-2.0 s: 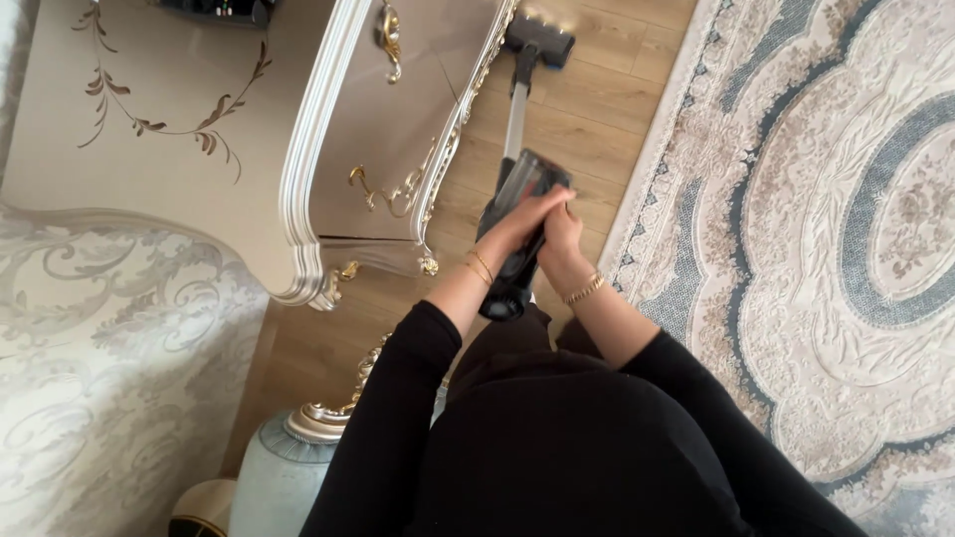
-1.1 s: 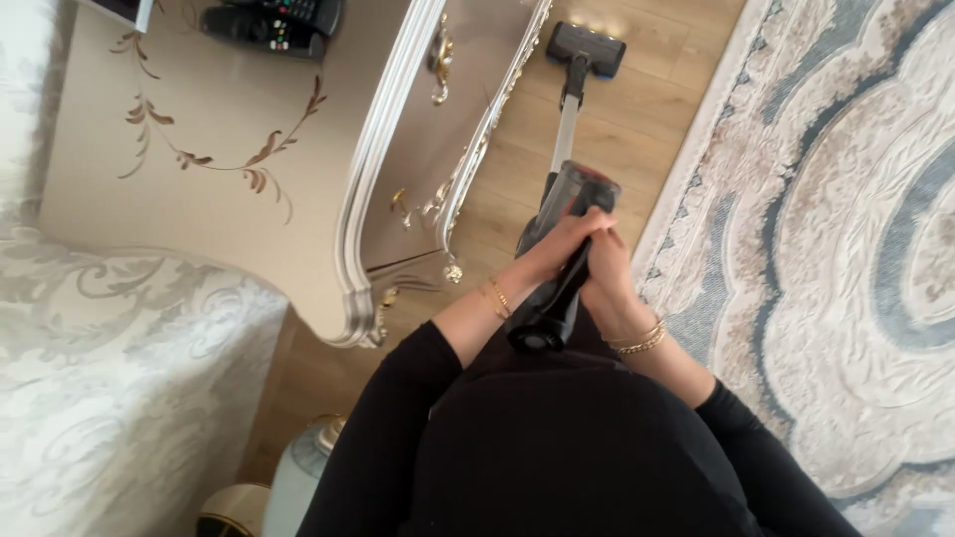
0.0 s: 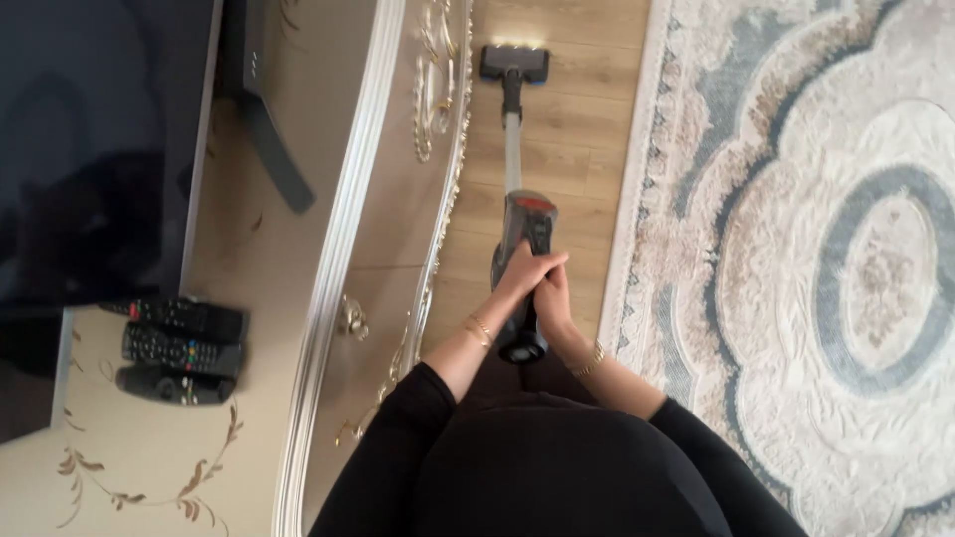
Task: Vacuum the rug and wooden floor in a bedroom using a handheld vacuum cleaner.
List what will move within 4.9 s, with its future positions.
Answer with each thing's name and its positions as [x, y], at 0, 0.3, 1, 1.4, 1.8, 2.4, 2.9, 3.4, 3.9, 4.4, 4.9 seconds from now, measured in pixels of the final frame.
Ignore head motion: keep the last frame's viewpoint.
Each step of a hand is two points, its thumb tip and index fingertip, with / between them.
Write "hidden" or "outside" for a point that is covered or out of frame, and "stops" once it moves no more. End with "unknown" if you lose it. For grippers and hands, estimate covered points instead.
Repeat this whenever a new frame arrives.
cordless stick vacuum cleaner: [527, 218] [518, 114] outside outside [643, 173] [633, 114] outside outside [657, 161] [665, 139] outside
left hand: [564, 254]/[553, 265] [544, 141]/[533, 136] outside [604, 41]/[602, 63] [677, 226]/[662, 249] [663, 159]/[640, 181] outside outside [641, 239]/[626, 239] [663, 205]/[639, 201] outside
right hand: [535, 266]/[535, 253] [521, 156]/[515, 154] outside [615, 4]/[632, 25] [654, 214]/[671, 223] [643, 156]/[630, 167] outside outside [639, 202]/[634, 223] [653, 181]/[637, 179] outside

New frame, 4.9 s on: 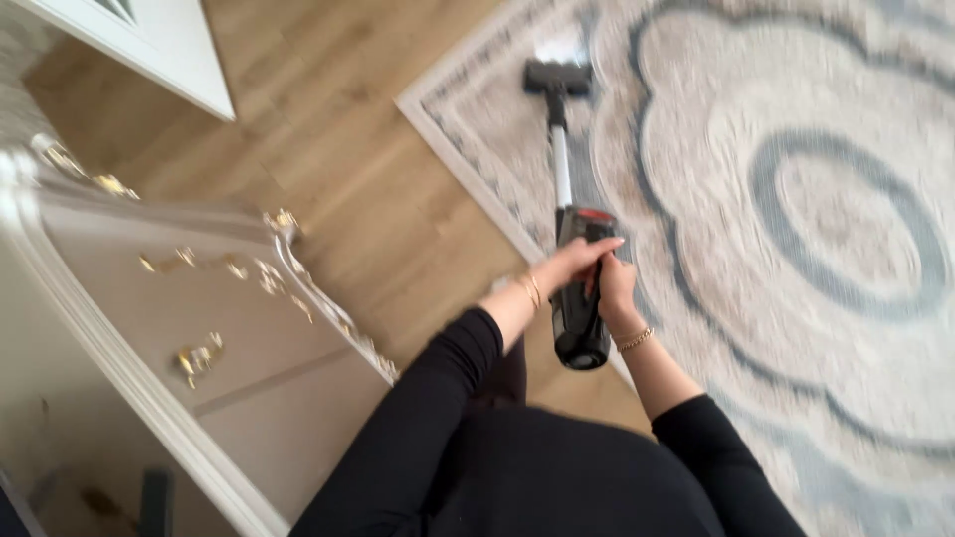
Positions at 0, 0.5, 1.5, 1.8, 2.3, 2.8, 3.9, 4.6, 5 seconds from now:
cordless stick vacuum cleaner: [586, 227] [545, 109] [558, 314] [558, 209] outside outside outside outside outside
left hand: [624, 251]/[614, 279] [538, 129]/[557, 139] [579, 363]/[562, 383] [564, 246]/[562, 265] [554, 5]/[559, 28] outside outside outside outside
right hand: [605, 251]/[595, 269] [554, 106]/[551, 129] [566, 360]/[551, 373] [555, 247]/[546, 257] [547, 1]/[541, 31] outside outside outside outside

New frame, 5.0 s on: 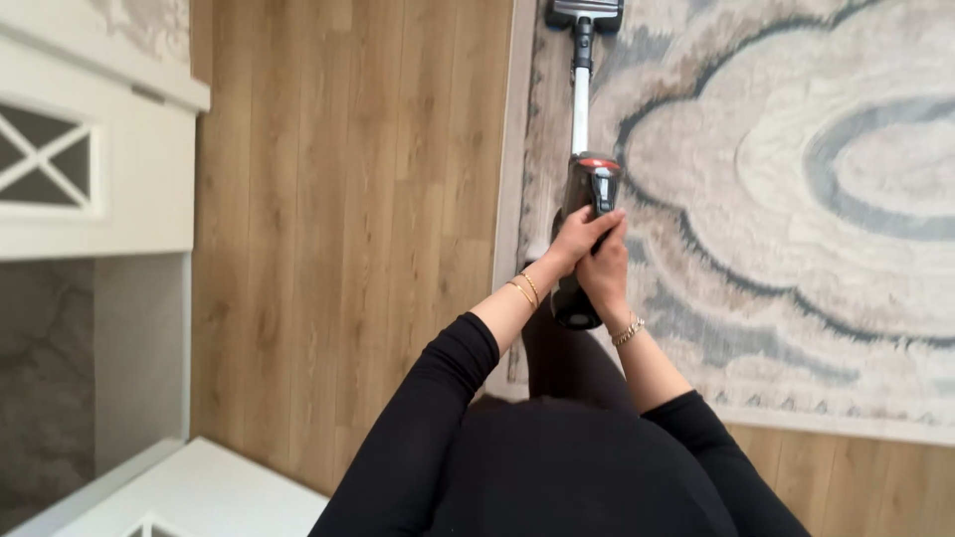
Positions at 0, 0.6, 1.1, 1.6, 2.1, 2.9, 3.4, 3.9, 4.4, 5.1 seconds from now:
cordless stick vacuum cleaner: [592, 182] outside [604, 135] [507, 278] [574, 112] [678, 2] [556, 247] [513, 174] [644, 50] outside
left hand: [618, 212]/[617, 218] outside [615, 175]/[617, 181] [490, 322]/[498, 324] [560, 146]/[565, 154] [674, 44]/[670, 46] [554, 306]/[545, 297] [500, 232]/[508, 217] [622, 101]/[622, 102] outside
right hand: [580, 231]/[611, 211] outside [603, 180]/[619, 179] [471, 330]/[494, 326] [541, 150]/[562, 152] [665, 29]/[677, 46] [521, 303]/[543, 310] [478, 209]/[493, 219] [606, 72]/[617, 84] outside

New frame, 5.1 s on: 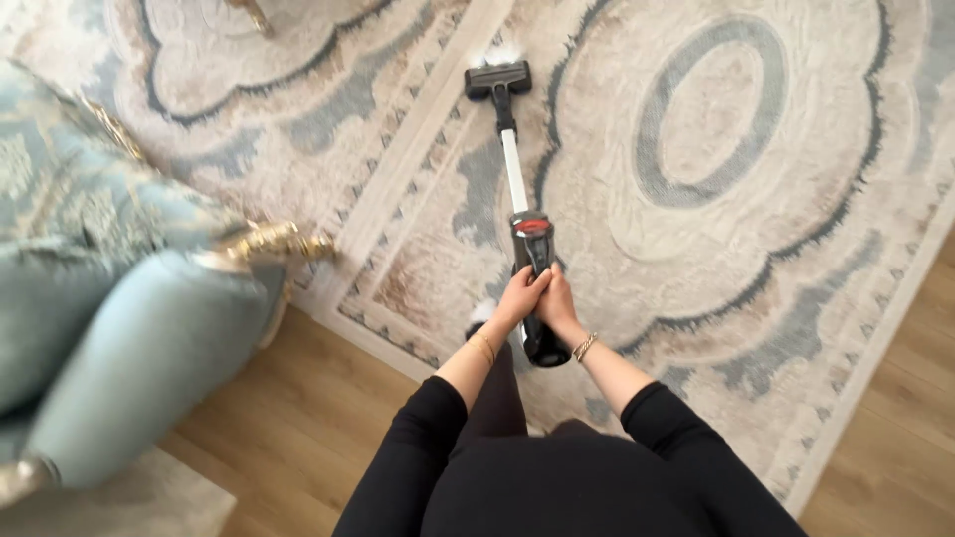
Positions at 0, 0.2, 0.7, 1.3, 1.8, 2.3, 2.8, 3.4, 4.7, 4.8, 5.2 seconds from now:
cordless stick vacuum cleaner: [531, 236] [507, 148] [545, 167] [595, 503] [593, 377] [604, 127] [635, 254] outside [738, 244] [744, 291] [712, 526]
left hand: [547, 270]/[548, 271] [514, 198]/[504, 185] [522, 273]/[524, 271] outside [604, 449]/[606, 439] [588, 203]/[583, 188] [621, 317]/[612, 310] outside [665, 320]/[654, 320] [681, 356]/[671, 356] outside
right hand: [533, 279]/[544, 275] [498, 180]/[515, 177] [548, 212]/[568, 195] outside [584, 440]/[597, 436] [599, 155]/[607, 152] [632, 302]/[644, 302] outside [724, 274]/[740, 285] [730, 324]/[747, 336] outside

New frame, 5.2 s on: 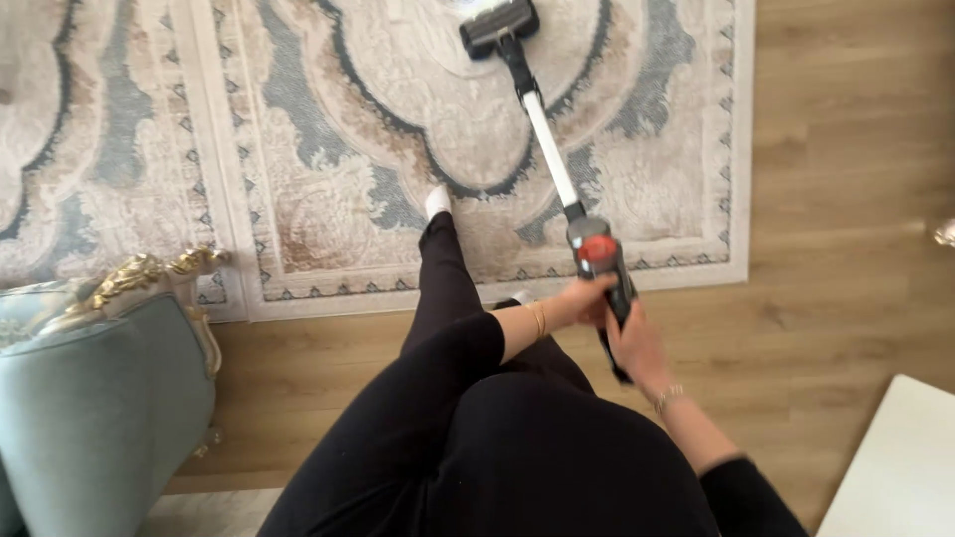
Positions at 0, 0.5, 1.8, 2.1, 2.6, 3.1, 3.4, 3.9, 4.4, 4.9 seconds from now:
cordless stick vacuum cleaner: [595, 251] [562, 175] [677, 2] [765, 188] [738, 102] outside outside [812, 142] [749, 402] [724, 310]
left hand: [618, 279]/[615, 292] [574, 204]/[577, 219] [681, 66]/[671, 75] [808, 232]/[805, 251] [771, 136]/[761, 156] outside outside [826, 185]/[804, 220] [713, 416]/[705, 453] [675, 338]/[667, 347]
right hand: [609, 313]/[630, 308] [563, 220]/[582, 225] [699, 38]/[718, 42] [813, 245]/[827, 243] [773, 139]/[782, 151] outside outside [842, 190]/[863, 195] [754, 468]/[774, 484] [706, 336]/[697, 352]

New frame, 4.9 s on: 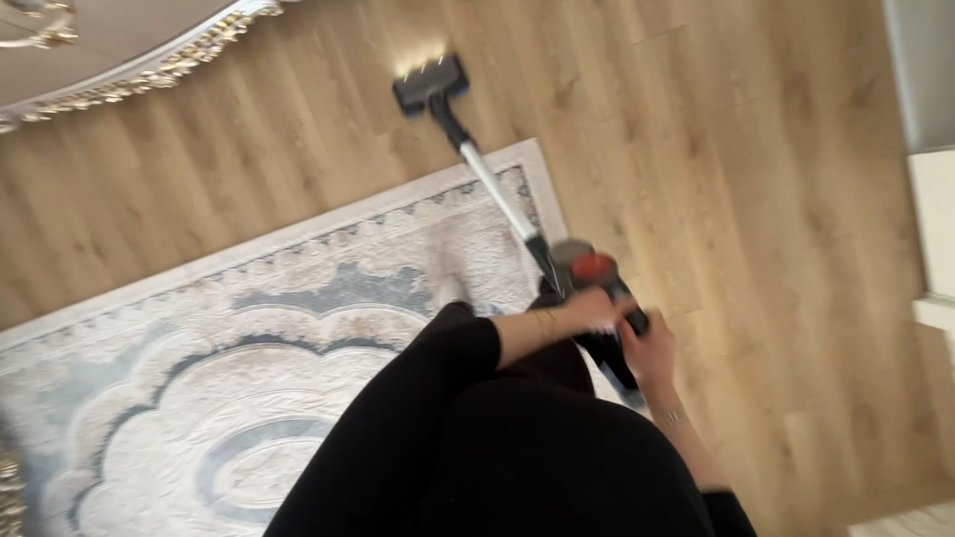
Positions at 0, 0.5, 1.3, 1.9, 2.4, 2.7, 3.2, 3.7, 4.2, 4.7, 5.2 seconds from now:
cordless stick vacuum cleaner: [586, 272] [426, 176] [468, 205] outside outside outside outside outside outside outside outside
left hand: [625, 312]/[634, 305] [456, 191]/[462, 206] [509, 241]/[510, 256] [536, 2]/[548, 26] outside outside outside outside outside outside outside
right hand: [621, 319]/[639, 320] [431, 212]/[436, 228] [489, 247]/[484, 259] [516, 22]/[531, 28] outside outside outside outside outside outside outside

